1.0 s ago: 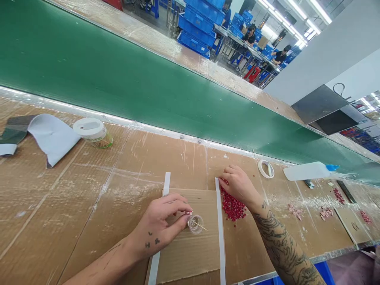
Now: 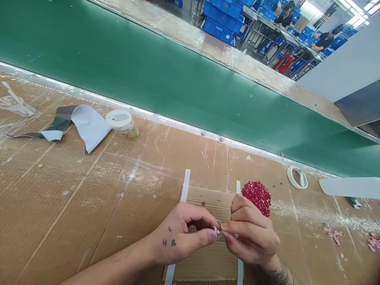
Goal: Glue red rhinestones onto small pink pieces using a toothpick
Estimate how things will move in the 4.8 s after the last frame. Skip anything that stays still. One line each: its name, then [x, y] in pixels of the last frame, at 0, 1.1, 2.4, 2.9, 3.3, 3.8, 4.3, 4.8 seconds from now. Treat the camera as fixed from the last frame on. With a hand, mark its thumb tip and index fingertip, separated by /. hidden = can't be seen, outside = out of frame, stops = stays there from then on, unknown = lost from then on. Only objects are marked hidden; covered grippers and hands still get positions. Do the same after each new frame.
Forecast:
small pink piece: [217, 230] [213, 230] [219, 238] [220, 240] [220, 237] [220, 237] [218, 235] [218, 234]
left hand: [216, 236]/[220, 239] [217, 234]/[214, 237] [216, 235]/[221, 239] [218, 235]/[222, 243] [219, 235]/[222, 239] [221, 236]/[223, 238] [223, 240]/[217, 239] [220, 234]/[216, 240]
right hand: [226, 228]/[222, 231] [221, 231]/[213, 232] [222, 244]/[216, 240] [223, 247]/[218, 245] [222, 246]/[216, 241] [222, 247]/[216, 242] [228, 251]/[217, 236] [223, 240]/[217, 235]

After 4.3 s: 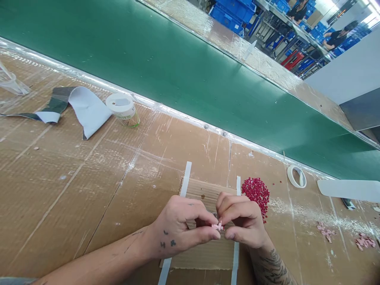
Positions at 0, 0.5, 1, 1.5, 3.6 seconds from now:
right hand: [228, 243]/[217, 228] [223, 232]/[217, 227] [222, 230]/[217, 222] [224, 232]/[216, 225] [346, 226]/[347, 229]

